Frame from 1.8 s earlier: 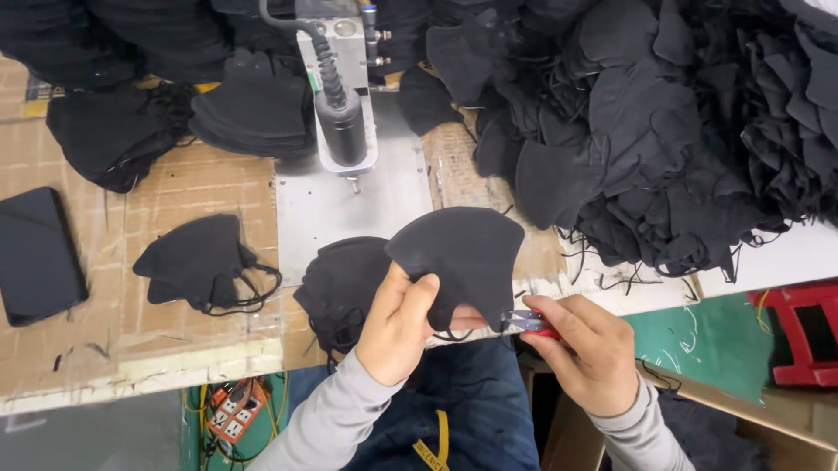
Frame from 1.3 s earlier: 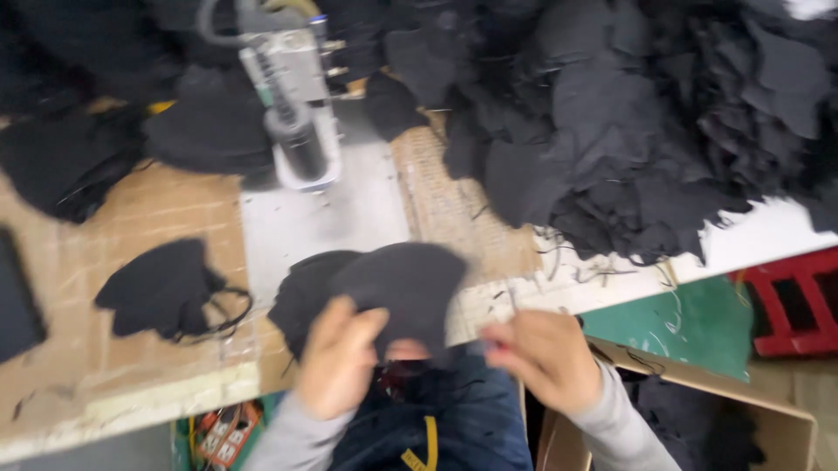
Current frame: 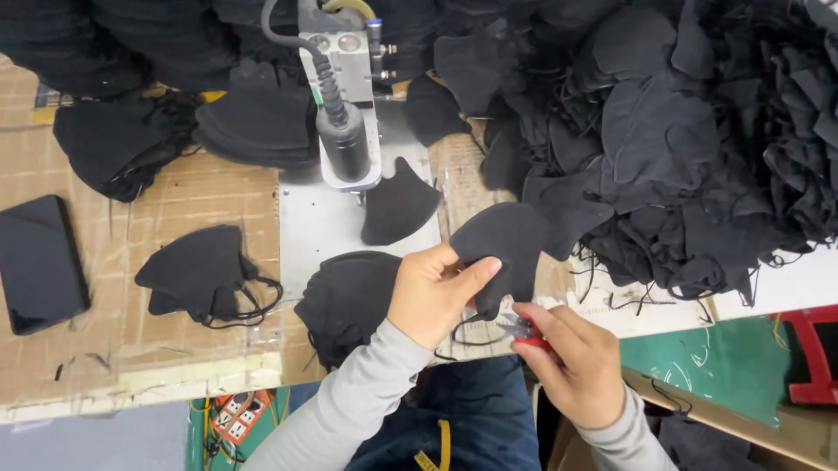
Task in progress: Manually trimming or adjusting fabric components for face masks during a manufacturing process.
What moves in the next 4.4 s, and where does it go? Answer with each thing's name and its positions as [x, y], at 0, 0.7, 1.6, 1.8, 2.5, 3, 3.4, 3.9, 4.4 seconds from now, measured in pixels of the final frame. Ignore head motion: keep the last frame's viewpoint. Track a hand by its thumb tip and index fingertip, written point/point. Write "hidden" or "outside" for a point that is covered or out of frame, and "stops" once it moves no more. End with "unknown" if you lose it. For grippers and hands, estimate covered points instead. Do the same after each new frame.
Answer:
red-handled thread snips: [529, 335] [539, 366] [571, 360] [548, 386] [462, 244] [499, 258] [516, 327] [539, 251] [573, 259]
black face mask: [501, 249] [511, 271] [491, 275] [505, 267] [390, 289] [365, 289] [365, 289] hidden hidden
black face mask: [398, 205] [398, 205] [398, 205] [398, 205] [398, 205] [460, 235] [445, 311] [376, 299] [397, 285]
black face mask: [568, 212] [568, 212] [568, 212] [568, 212] [568, 212] [568, 212] [568, 212] [565, 204] [547, 215]
left hand: [492, 266]/[497, 261] [490, 297]/[496, 270] [473, 283]/[489, 254] [482, 284]/[488, 249] [351, 294]/[321, 275] [442, 332]/[423, 264] [408, 330]/[414, 316] [339, 298]/[319, 258] [401, 298]/[398, 269]
right hand: [519, 344]/[521, 306] [534, 380]/[532, 345] [560, 376]/[563, 345] [523, 378]/[538, 350] [462, 249]/[451, 220] [474, 270]/[478, 270] [484, 331]/[473, 330] [546, 254]/[556, 246] [563, 262]/[572, 243]

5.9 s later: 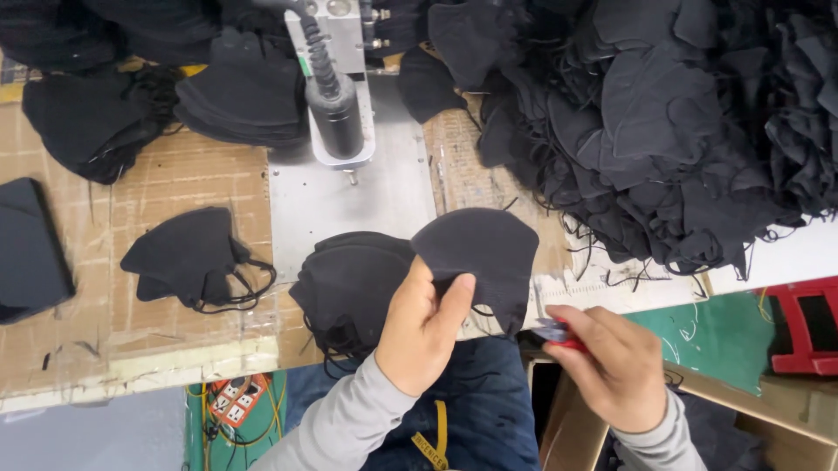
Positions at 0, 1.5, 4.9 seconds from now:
red-handled thread snips: [559, 336] [486, 260] [478, 300]
black face mask: [481, 258] [374, 271] hidden
black face mask: hidden [484, 214] [374, 198]
left hand: [469, 279]/[471, 239] [379, 294]/[369, 263] [430, 295]/[425, 308]
right hand: [554, 343]/[558, 305] [490, 270]/[493, 239] [470, 323]/[470, 306]

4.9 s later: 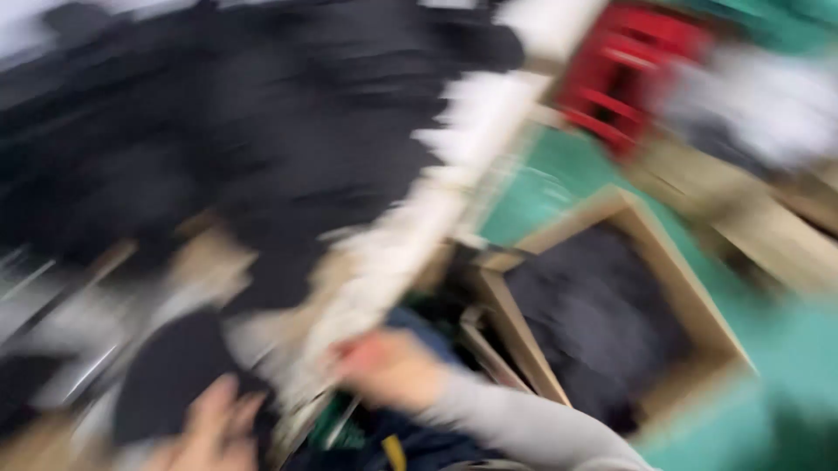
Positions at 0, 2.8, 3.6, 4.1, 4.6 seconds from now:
red-handled thread snips: [343, 356] [420, 344] [340, 142] [328, 210] [388, 269]
black face mask: [177, 377] outside stops
black face mask: hidden hidden [297, 159] [240, 272] [208, 309]
right hand: [353, 380]/[342, 367] [402, 359]/[395, 364] [329, 160]/[339, 140] [307, 231]/[316, 212] [367, 291]/[359, 280]

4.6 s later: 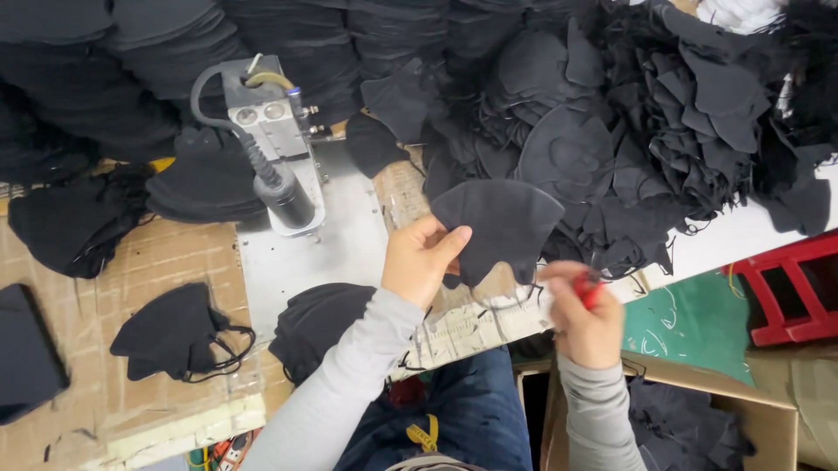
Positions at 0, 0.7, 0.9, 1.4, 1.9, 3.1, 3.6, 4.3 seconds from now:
red-handled thread snips: [588, 287] [539, 275] [544, 322] [479, 345] [473, 359] [470, 366] [462, 392] [461, 284]
black face mask: [498, 225] [472, 287] [448, 274] [448, 279] [450, 287] [415, 310] [414, 328] [312, 336]
left hand: [466, 232]/[465, 237] [449, 314]/[452, 292] [444, 297]/[445, 279] [453, 301]/[456, 289] [453, 309]/[455, 287] [392, 328]/[401, 297] [387, 341]/[393, 321] [308, 342]/[258, 312]
right hand: [555, 290]/[552, 276] [526, 285]/[516, 277] [557, 321]/[532, 298] [475, 359]/[476, 321] [478, 369]/[478, 336] [470, 387]/[468, 346] [470, 397]/[467, 365] [472, 289]/[469, 268]

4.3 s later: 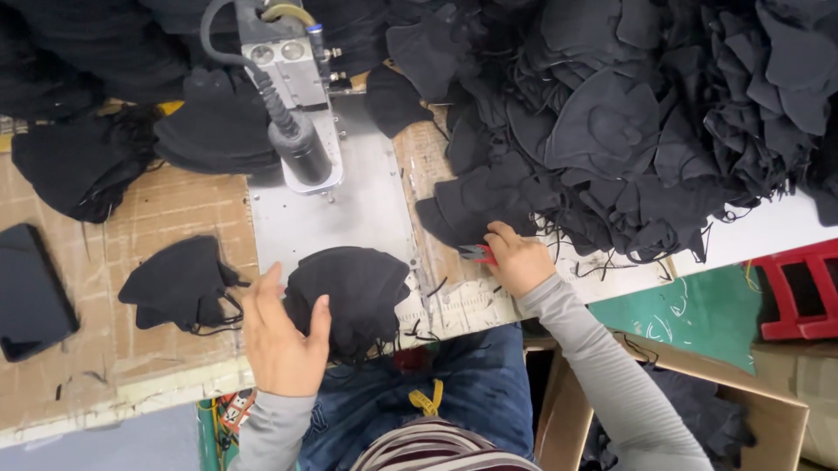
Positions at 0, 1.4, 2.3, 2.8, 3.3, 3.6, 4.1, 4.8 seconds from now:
red-handled thread snips: [479, 254] [491, 316] [515, 321] [512, 324] [505, 322] [507, 323] [475, 251] [553, 255]
black face mask: [463, 212] [482, 245] [449, 257] [450, 260] [450, 256] [374, 290] [333, 295] [333, 295]
black face mask: hidden [449, 215] [449, 215] [449, 215] [449, 215] [449, 215] [464, 211] [493, 270]
left hand: [323, 300]/[274, 266] [461, 267]/[468, 248] [431, 266]/[438, 236] [429, 269]/[439, 243] [428, 276]/[437, 245] [361, 309]/[358, 301] [317, 307]/[285, 281] [487, 270]/[477, 240]
right hand: [490, 260]/[489, 239] [485, 330]/[490, 293] [510, 336]/[513, 294] [506, 340]/[508, 295] [500, 338]/[506, 297] [494, 339]/[493, 315] [488, 259]/[487, 238] [529, 251]/[528, 237]

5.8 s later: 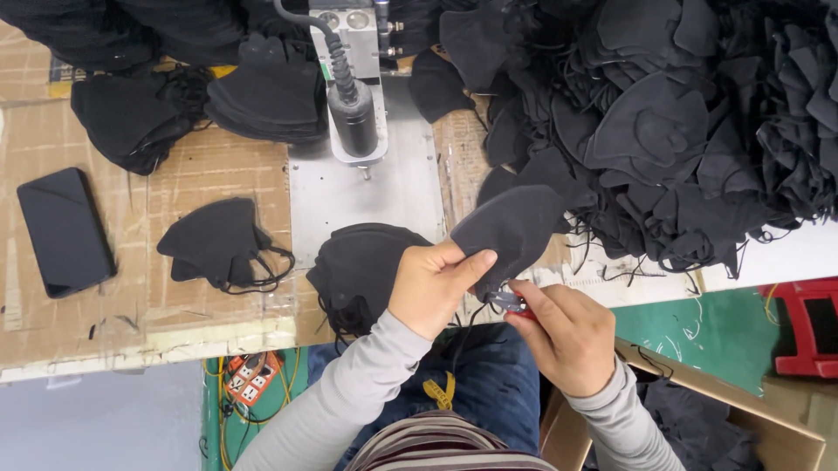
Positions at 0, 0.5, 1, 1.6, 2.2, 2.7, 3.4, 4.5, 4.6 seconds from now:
red-handled thread snips: [512, 304] [547, 325] [534, 316] [531, 314] [489, 241] [601, 232] [518, 313] [521, 331] [519, 328]
black face mask: [508, 233] [493, 237] [475, 252] [488, 247] [378, 267] [363, 263] stops
black face mask: [503, 182] [503, 182] [503, 182] [503, 182] [512, 197] [523, 263] [513, 234] [485, 253] [457, 263]
left hand: [489, 259]/[487, 275] [474, 260]/[482, 235] [457, 257]/[465, 239] [457, 261]/[468, 238] [340, 285]/[311, 269] [474, 273]/[463, 235] [491, 252]/[499, 240] [449, 268]/[460, 237] [419, 274]/[424, 257]
right hand: [510, 314]/[516, 280] [536, 337]/[537, 306] [527, 330]/[534, 292] [523, 330]/[531, 291] [484, 246]/[502, 226] [577, 249]/[576, 242] [510, 327]/[518, 290] [521, 345]/[525, 311] [520, 329]/[524, 307]

